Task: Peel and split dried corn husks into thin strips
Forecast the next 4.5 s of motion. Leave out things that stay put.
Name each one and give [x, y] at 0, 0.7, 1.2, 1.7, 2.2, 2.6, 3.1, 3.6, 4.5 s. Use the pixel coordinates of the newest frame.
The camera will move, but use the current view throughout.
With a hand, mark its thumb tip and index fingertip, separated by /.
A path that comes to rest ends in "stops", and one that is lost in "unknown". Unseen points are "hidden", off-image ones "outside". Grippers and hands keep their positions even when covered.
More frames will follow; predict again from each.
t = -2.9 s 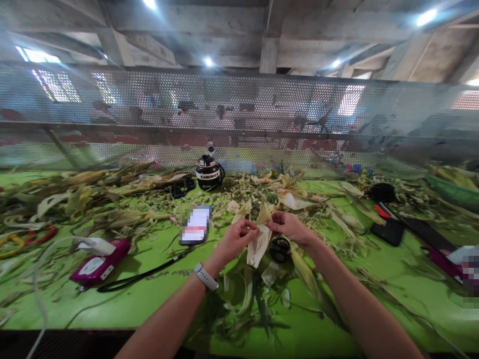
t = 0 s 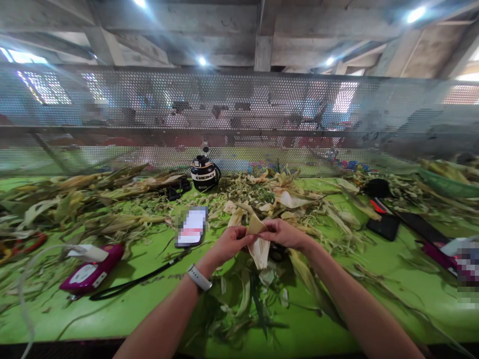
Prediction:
pale dried corn husk (bunch of strips): [258, 239] [257, 240] [255, 242] [255, 239] [253, 235] [252, 233] [302, 201] [271, 217] [258, 244]
left hand: [260, 239]/[258, 242] [254, 239]/[253, 244] [250, 237]/[245, 246] [248, 237]/[249, 242] [248, 242]/[251, 241] [248, 232]/[247, 240] [218, 213]/[221, 218] [243, 226]/[232, 223] [258, 241]/[256, 249]
right hand: [257, 238]/[256, 239] [258, 238]/[257, 241] [257, 237]/[261, 242] [259, 235]/[260, 238] [261, 238]/[257, 238] [257, 232]/[259, 236] [314, 198]/[314, 200] [263, 220]/[268, 226] [257, 238]/[260, 241]

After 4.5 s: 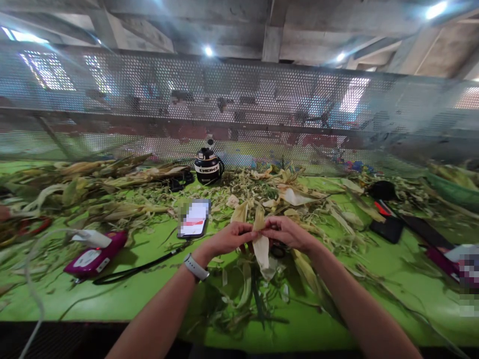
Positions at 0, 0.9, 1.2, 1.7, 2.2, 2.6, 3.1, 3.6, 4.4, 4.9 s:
pale dried corn husk (bunch of strips): [260, 239] [260, 236] [277, 218] [259, 235] [260, 237] [266, 248] [239, 207] [261, 233] [260, 246] [262, 235]
left hand: [262, 236]/[258, 244] [255, 234]/[254, 241] [229, 213]/[230, 219] [259, 230]/[252, 236] [258, 232]/[256, 237] [240, 225]/[237, 225] [236, 204]/[234, 209] [262, 226]/[254, 232] [260, 240]/[257, 247] [255, 234]/[254, 240]
right hand: [260, 233]/[263, 236] [261, 234]/[261, 239] [289, 210]/[288, 216] [266, 231]/[267, 234] [258, 228]/[262, 230] [262, 240]/[266, 237] [282, 205]/[282, 206] [259, 233]/[264, 238] [262, 242]/[256, 248] [264, 238]/[266, 242]

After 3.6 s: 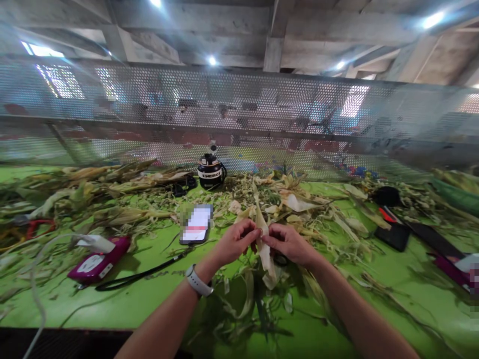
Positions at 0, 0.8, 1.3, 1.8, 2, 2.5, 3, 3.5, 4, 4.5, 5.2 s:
pale dried corn husk (bunch of strips): [263, 239] [262, 253] [265, 242] [301, 209] [339, 206] [263, 253] [266, 243] [270, 239] [282, 229] [270, 245] [267, 241]
left hand: [264, 232]/[256, 239] [262, 247]/[260, 254] [257, 241]/[256, 246] [222, 213]/[224, 215] [222, 207]/[222, 215] [270, 249]/[260, 256] [264, 244]/[264, 242] [266, 238]/[265, 244] [268, 247]/[265, 246] [266, 237]/[260, 238] [269, 240]/[263, 238]
right hand: [261, 240]/[266, 245] [264, 249]/[259, 255] [266, 245]/[268, 249] [316, 206]/[315, 208] [342, 196]/[346, 204] [261, 249]/[268, 249] [268, 242]/[267, 237] [275, 233]/[276, 233] [290, 220]/[291, 224] [272, 244]/[271, 242] [268, 229]/[270, 233]

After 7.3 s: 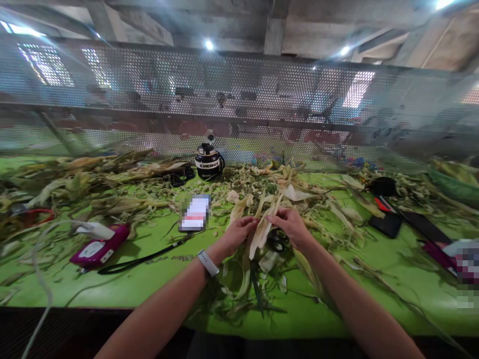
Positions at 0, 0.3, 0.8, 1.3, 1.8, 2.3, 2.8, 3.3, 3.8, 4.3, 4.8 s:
pale dried corn husk (bunch of strips): [262, 229] [260, 228] [260, 228] [260, 229] [263, 222] [260, 233] [251, 214] [248, 232] [246, 232] [244, 241] [241, 242]
left hand: [261, 224]/[261, 227] [261, 223]/[264, 230] [258, 231]/[263, 228] [260, 227]/[267, 227] [260, 233]/[262, 226] [261, 238]/[267, 222] [265, 216]/[269, 214] [254, 213]/[259, 215] [251, 205]/[256, 231] [256, 211]/[261, 223] [257, 213]/[260, 230]
right hand: [267, 217]/[270, 220] [263, 220]/[268, 224] [267, 217]/[268, 221] [260, 223]/[263, 227] [264, 232]/[271, 247] [262, 232]/[264, 237] [263, 214]/[264, 226] [270, 203]/[270, 209] [250, 211]/[257, 213] [256, 211]/[261, 209] [257, 211]/[261, 211]

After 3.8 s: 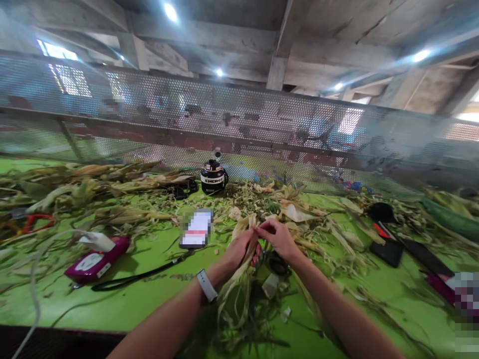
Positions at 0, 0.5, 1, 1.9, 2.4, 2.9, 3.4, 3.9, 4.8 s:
pale dried corn husk (bunch of strips): [249, 251] [247, 261] [243, 262] [240, 270] [247, 263] [259, 243] [279, 222] [294, 263] [278, 230]
left hand: [255, 224]/[259, 251] [260, 230]/[264, 243] [261, 232]/[263, 251] [264, 234]/[256, 264] [261, 231]/[264, 256] unknown
right hand: [254, 230]/[260, 232] [259, 230]/[264, 228] [261, 230]/[264, 230] [260, 236]/[265, 229] [260, 232]/[261, 238] [265, 225]/[268, 231] [307, 201]/[309, 206] [298, 218]/[298, 222] [295, 208]/[297, 213]

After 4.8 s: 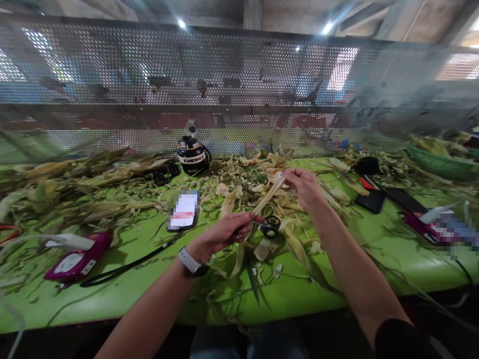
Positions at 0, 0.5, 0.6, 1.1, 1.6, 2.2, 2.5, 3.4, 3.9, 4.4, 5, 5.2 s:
pale dried corn husk (bunch of strips): [265, 199] [265, 200] [265, 201] [263, 197] [232, 180] [229, 179] [224, 177] stops
long yellow-green corn husk: [298, 251] [298, 251] [298, 251] [298, 251] [296, 252] [305, 228] stops
left hand: [255, 215]/[261, 224] [254, 216]/[260, 223] [254, 215]/[263, 221] [253, 212]/[254, 223] [229, 193]/[230, 200] stops
right hand: [281, 174]/[284, 179] [280, 174]/[283, 179] [279, 175]/[283, 180] [276, 176]/[279, 182] [283, 222]/[287, 226] [271, 258]/[272, 256] [279, 242]/[280, 244] [256, 203]/[255, 205] [265, 179]/[267, 185] [262, 172]/[259, 173] [263, 162]/[257, 156] [263, 168]/[258, 165]

